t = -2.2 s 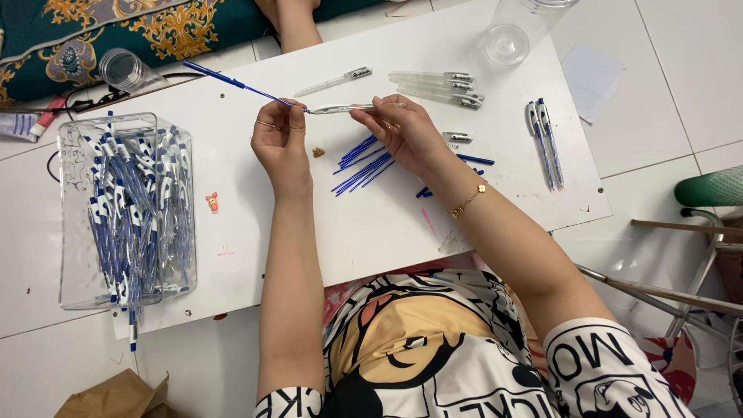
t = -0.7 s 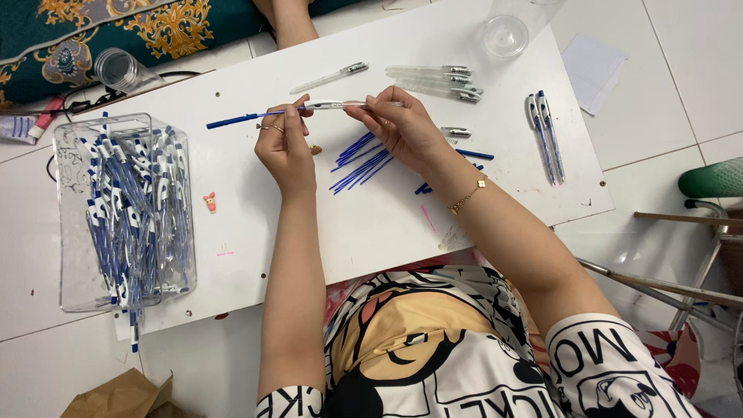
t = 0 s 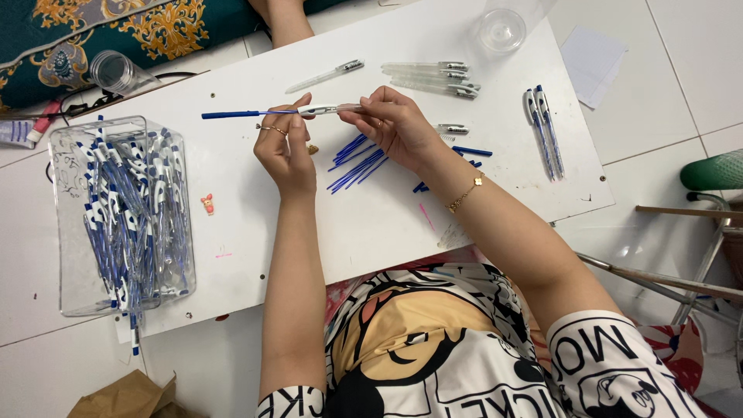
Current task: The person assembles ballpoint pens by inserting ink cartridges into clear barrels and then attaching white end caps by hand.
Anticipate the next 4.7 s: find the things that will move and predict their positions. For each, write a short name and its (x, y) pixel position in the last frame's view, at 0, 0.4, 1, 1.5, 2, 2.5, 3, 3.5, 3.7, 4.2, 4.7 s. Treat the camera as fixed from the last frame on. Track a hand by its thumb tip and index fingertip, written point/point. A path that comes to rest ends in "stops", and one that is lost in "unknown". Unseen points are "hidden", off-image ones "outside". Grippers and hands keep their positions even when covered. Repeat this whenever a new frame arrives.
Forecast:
clear pen barrel with white clip: (344, 108) (343, 111) (341, 113) (341, 114) (341, 111) (345, 109) (366, 91) (378, 89) (376, 90) (371, 98) (368, 101)
blue ink cartridge with blue end piece: (265, 113) (262, 117) (264, 118) (272, 122) (292, 116) (304, 113) (327, 104) (357, 105) stops
left hand: (298, 117)/(313, 103) (268, 116)/(305, 97) (288, 113)/(309, 97) (286, 115)/(310, 97) (308, 118)/(306, 85) (264, 111)/(285, 109) (297, 103)/(310, 108) (335, 119)/(342, 117) (335, 118)/(343, 116) (327, 114)/(346, 106) (328, 115)/(350, 109)
right hand: (360, 98)/(366, 101) (360, 100)/(364, 103) (357, 102)/(360, 107) (356, 104)/(359, 108) (358, 100)/(361, 105) (362, 98)/(366, 101) (377, 81)/(389, 85) (386, 71)/(394, 79) (383, 74)/(391, 82) (370, 86)/(380, 91) (363, 94)/(374, 98)

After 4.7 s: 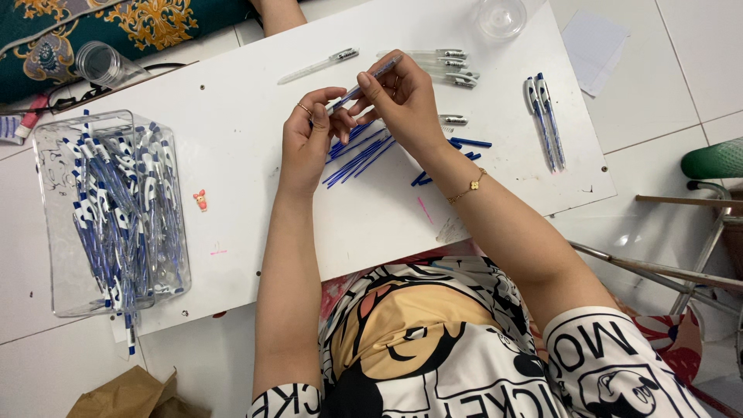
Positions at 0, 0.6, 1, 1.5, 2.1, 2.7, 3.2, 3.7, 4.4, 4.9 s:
clear pen barrel with white clip: (362, 86) (360, 88) (365, 78) (365, 79) (362, 74) (123, 179) hidden hidden hidden hidden
blue ink cartridge with blue end piece: (355, 92) (354, 92) (359, 81) (358, 82) (355, 78) (126, 176) hidden hidden hidden hidden
thin blue ink cartridge: hidden hidden hidden hidden hidden hidden hidden (362, 123) (350, 117) (353, 111)
left hand: (322, 101)/(344, 94) (318, 102)/(334, 88) (310, 97)/(324, 100) (309, 99)/(306, 122) (297, 94)/(303, 111) (157, 135)/(157, 143) (166, 114)/(178, 99) (357, 130)/(354, 124) (345, 127)/(338, 127) (345, 125)/(338, 123)
right hand: (357, 78)/(369, 82) (352, 84)/(362, 87) (374, 60)/(378, 66) (372, 62)/(377, 70) (374, 56)/(376, 73) (351, 91)/(355, 92) (358, 91)/(362, 99) (386, 104)/(381, 103) (398, 98)/(388, 100) (390, 80)/(382, 82)

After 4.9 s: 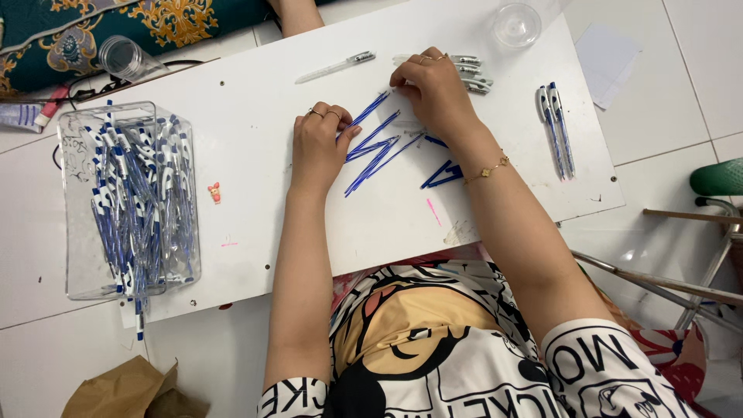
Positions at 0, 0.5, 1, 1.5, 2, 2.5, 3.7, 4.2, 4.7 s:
thin blue ink cartridge: (365, 113) (360, 119) (359, 123) (354, 125) (352, 121) (355, 122) (355, 120) (355, 120) (350, 127)
left hand: (357, 127)/(350, 124) (356, 126)/(350, 123) (362, 124)/(351, 119) (355, 123)/(349, 119) (339, 116)/(344, 119) (352, 124)/(347, 122) stops
right hand: (403, 85)/(394, 86) (389, 95)/(379, 99) (389, 102)/(378, 106) (381, 117)/(371, 117) (417, 136)/(410, 135) (420, 133)/(416, 132) (389, 93)/(385, 96) (392, 85)/(381, 95) (374, 103)/(367, 110)

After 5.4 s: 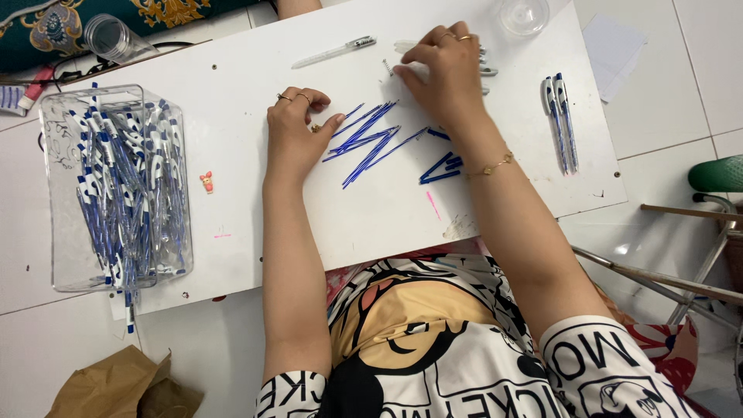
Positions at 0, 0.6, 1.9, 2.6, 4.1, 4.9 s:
thin blue ink cartridge: (342, 118) (347, 107) (339, 112) (336, 101) (331, 91) (301, 88)
clear pen barrel with white clip: (449, 79) (449, 79) (449, 79) (449, 79) hidden (397, 89)
blue pen end piece: hidden hidden hidden hidden (437, 137) (372, 89)
left hand: (342, 117)/(329, 107) (347, 112)/(333, 111) (329, 115)/(326, 115) (328, 102)/(327, 105) (337, 90)/(339, 88) (297, 82)/(299, 87)
right hand: (395, 67)/(402, 61) (379, 77)/(372, 79) (401, 70)/(395, 73) (400, 78)/(396, 81) (436, 183)/(434, 168) (364, 73)/(367, 76)

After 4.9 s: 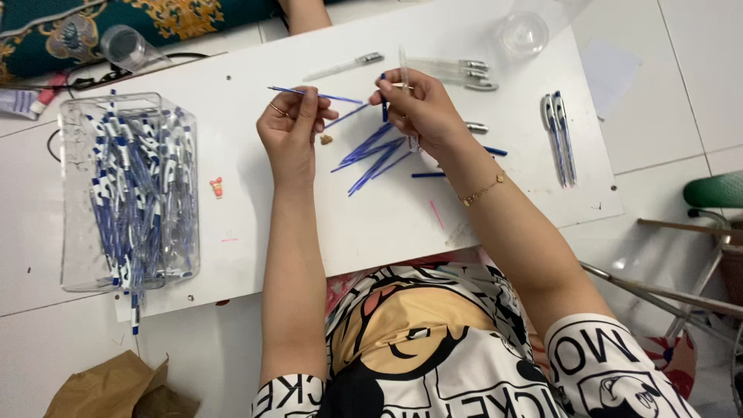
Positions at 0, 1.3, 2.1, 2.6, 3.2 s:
thin blue ink cartridge: (316, 95) (340, 104) (326, 84) (399, 113) (406, 114)
clear pen barrel with white clip: (407, 99) (405, 112) (423, 72) (457, 55) (462, 55)
blue pen end piece: (384, 98) (375, 116) (355, 117) (371, 152) (376, 144)
left hand: (312, 90)/(314, 95) (343, 101)/(345, 105) (340, 96)/(347, 103) (380, 137)/(385, 144) (381, 138)/(386, 142)
right hand: (377, 83)/(379, 86) (366, 119)/(366, 113) (412, 56)/(396, 72) (460, 19)/(453, 56) (457, 21)/(464, 58)

